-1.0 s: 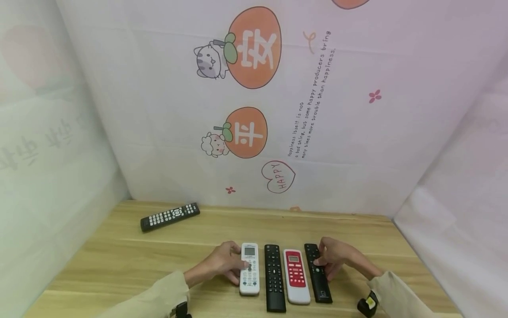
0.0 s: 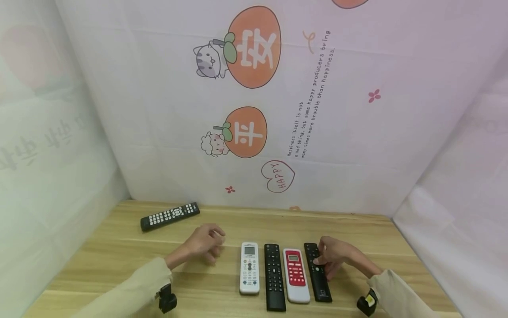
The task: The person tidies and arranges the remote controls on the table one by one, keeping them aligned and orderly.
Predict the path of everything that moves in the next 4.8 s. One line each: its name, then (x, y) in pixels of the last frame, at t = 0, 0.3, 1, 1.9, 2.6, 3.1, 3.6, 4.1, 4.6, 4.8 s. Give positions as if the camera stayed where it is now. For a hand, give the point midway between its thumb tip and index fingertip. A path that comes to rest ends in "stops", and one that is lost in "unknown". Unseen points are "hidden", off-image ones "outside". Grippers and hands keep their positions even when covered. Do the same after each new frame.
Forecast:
black remote with white buttons: (170, 216) (170, 216) (170, 216) (172, 222) (173, 224) (188, 228) (203, 244) (216, 261) (222, 266) (220, 266)
left hand: (227, 238) (207, 217) (182, 207) (179, 219) (179, 217) (190, 220) (206, 236) (219, 251) (223, 256) (223, 258)

